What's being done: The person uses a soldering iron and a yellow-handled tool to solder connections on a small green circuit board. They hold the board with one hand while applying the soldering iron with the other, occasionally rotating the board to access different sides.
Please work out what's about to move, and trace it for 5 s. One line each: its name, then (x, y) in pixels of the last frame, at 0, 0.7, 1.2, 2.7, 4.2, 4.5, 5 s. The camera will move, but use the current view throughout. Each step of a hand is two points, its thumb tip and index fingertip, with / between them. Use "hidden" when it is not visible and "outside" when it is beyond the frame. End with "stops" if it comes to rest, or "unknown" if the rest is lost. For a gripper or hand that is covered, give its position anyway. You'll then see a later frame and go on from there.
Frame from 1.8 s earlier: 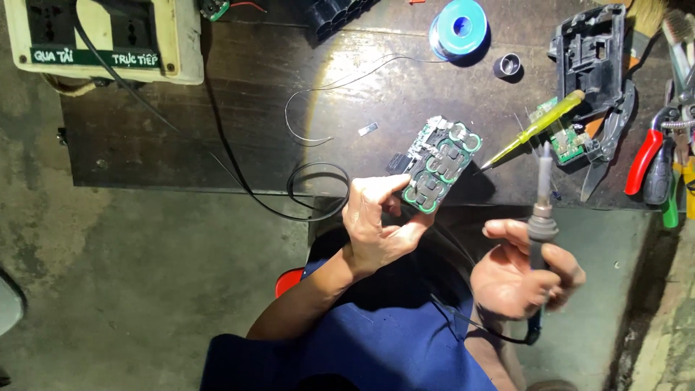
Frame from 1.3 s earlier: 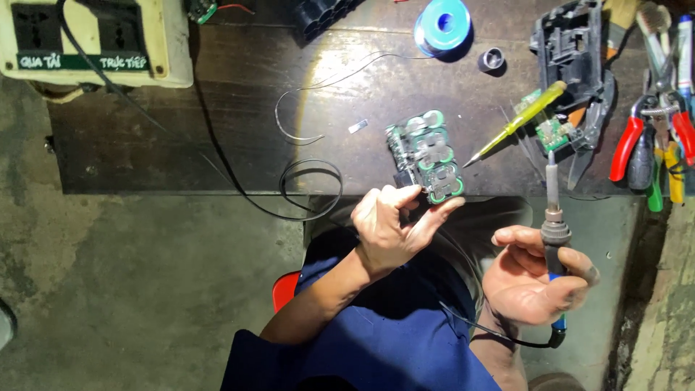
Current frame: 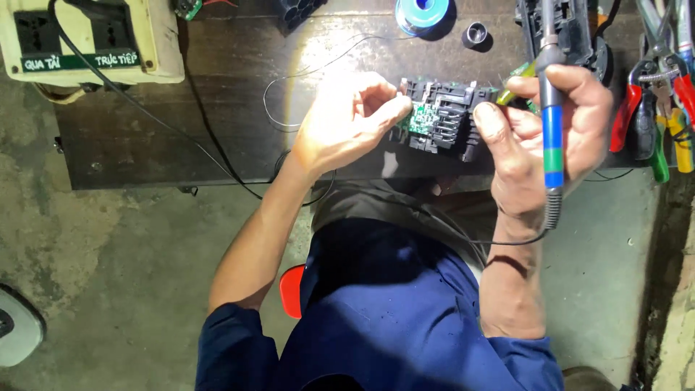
battery pack with green circuit board: (441, 117) (430, 110) (425, 117) (424, 130) stops
blue-handled soldering iron: (551, 92) (516, 110) (512, 117) (539, 232) (581, 256) (622, 273) (513, 231)
left hand: (407, 103)/(396, 116) (392, 111)/(385, 94) (372, 99)/(380, 113) (438, 153)/(435, 106) (433, 157)/(430, 106) (435, 154)/(430, 106) (439, 147)/(424, 106)
right hand: (488, 104)/(548, 77) (454, 133)/(511, 103) (475, 117)/(520, 101) (520, 215)/(531, 213) (554, 237)/(538, 243) (590, 246)/(593, 246) (492, 217)/(507, 217)

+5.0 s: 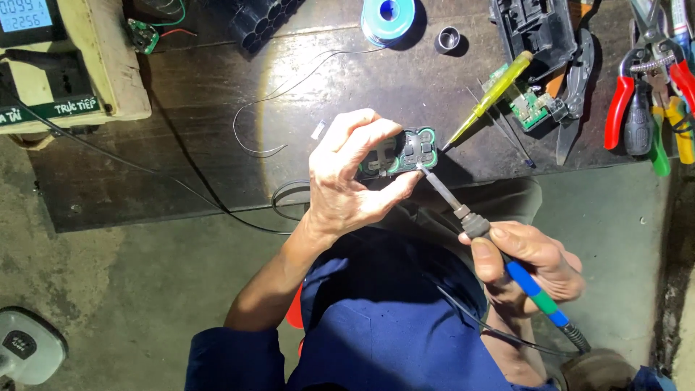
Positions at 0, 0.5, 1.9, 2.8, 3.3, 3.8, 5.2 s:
battery pack with green circuit board: (395, 153) (398, 152) hidden (422, 151) stops
blue-handled soldering iron: (500, 252) (487, 255) (475, 270) (469, 268) (472, 265) (477, 263) (484, 264)
yellow-handled screwdriver: (489, 99) (489, 99) hidden (423, 174) (406, 224) (392, 222) (395, 219)
left hand: (416, 168)/(395, 129) (420, 169)/(397, 129) (501, 84)/(511, 59) (459, 193)/(448, 171) (436, 213)/(430, 204) (422, 219)/(418, 203) (422, 213)/(420, 197)
right hand: (477, 237)/(493, 237) (468, 230)/(474, 240) (451, 246)/(469, 252) (451, 244)/(466, 253) (452, 242)/(470, 249) (457, 247)/(471, 248) (461, 245)/(480, 245)

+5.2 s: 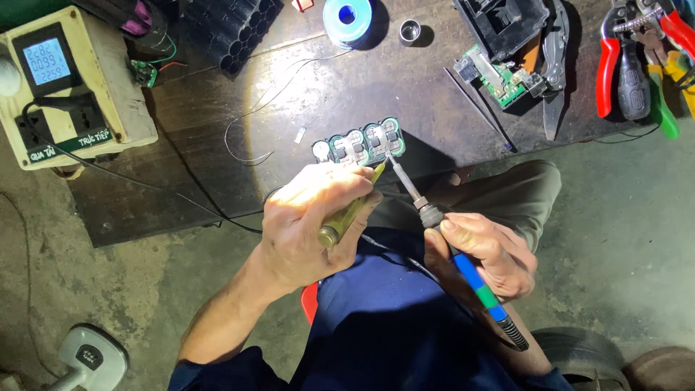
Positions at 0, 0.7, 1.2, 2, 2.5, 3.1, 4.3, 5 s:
yellow-handled screwdriver: (351, 209) (371, 179) (399, 187) stops
left hand: (373, 200)/(366, 184) (389, 174)/(380, 160) (367, 172)/(389, 177) (362, 170)/(388, 173) (362, 173)/(388, 176) (358, 176)/(387, 178) (358, 174)/(389, 174) (370, 168)/(391, 168)

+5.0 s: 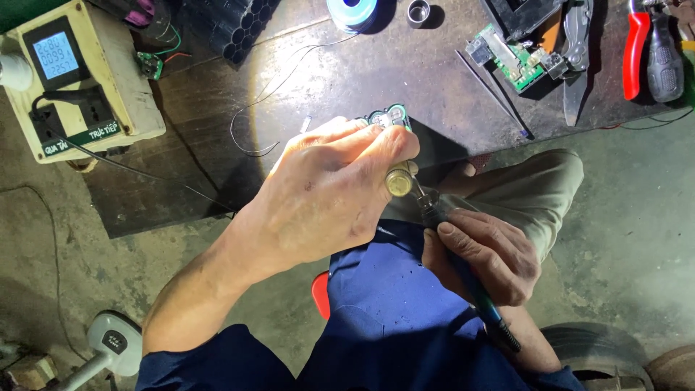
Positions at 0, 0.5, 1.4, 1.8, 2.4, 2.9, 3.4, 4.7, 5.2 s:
blue-handled soldering iron: (452, 247) (448, 245) (451, 244) (449, 242) (450, 245) (447, 243) (441, 252) (498, 272) (488, 271)
left hand: (372, 157)/(393, 157) (368, 156)/(395, 156) (362, 163)/(390, 165) (361, 164)/(391, 163) (357, 167)/(387, 167) (358, 165)/(390, 164) (357, 169)/(392, 163) (375, 154)/(398, 154) (365, 165)/(395, 145)
right hand: (429, 227)/(446, 228) (422, 225)/(437, 224) (430, 222)/(444, 226) (427, 224)/(443, 225) (429, 224)/(443, 228) (426, 222)/(440, 227) (422, 223)/(434, 231) (479, 256)/(503, 252) (466, 257)/(491, 250)

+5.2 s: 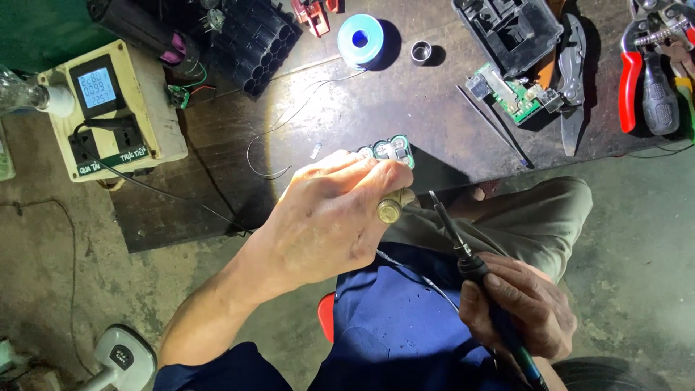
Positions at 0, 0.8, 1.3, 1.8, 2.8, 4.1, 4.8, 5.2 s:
battery pack with green circuit board: (378, 152) (378, 152) (370, 166) (370, 163) stops
blue-handled soldering iron: (489, 295) (488, 293) (481, 275) (516, 253) (520, 163) (503, 158) stops
yellow-handled screwdriver: (392, 206) (293, 209) (325, 195) (354, 226) (296, 172) (300, 143) stops
left hand: (369, 190)/(396, 174) (342, 207)/(335, 198) (348, 201)/(337, 161) (399, 212)/(353, 200) (343, 174)/(326, 158) (346, 144)/(332, 133) stops
right hand: (468, 281)/(491, 275) (468, 279)/(491, 279) (461, 269)/(476, 258) (502, 239)/(516, 239) (497, 164)/(510, 150) (475, 158)/(485, 142) stops

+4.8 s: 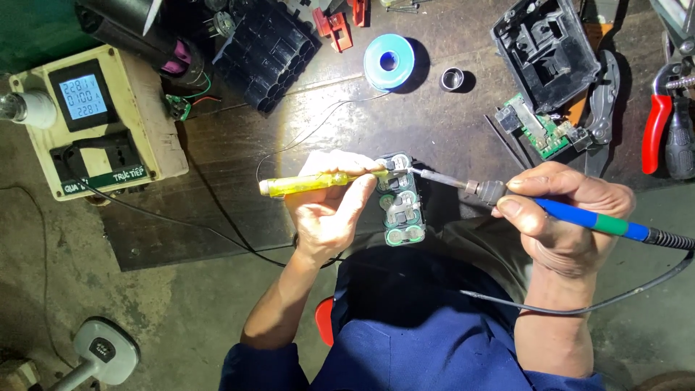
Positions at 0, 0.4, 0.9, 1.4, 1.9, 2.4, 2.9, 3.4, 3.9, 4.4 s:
blue-handled soldering iron: (536, 205) (537, 203) (540, 199) (538, 191) (537, 184) (541, 183) (537, 189) (536, 191) (546, 196) (540, 195)
right hand: (507, 203)/(518, 187) (506, 202)/(516, 185) (507, 196)/(518, 183) (507, 194)/(518, 176) (513, 186)/(515, 169) (513, 184)/(514, 167) (510, 189)/(513, 173) (508, 192)/(513, 175) (514, 192)/(522, 177) (510, 189)/(514, 176)

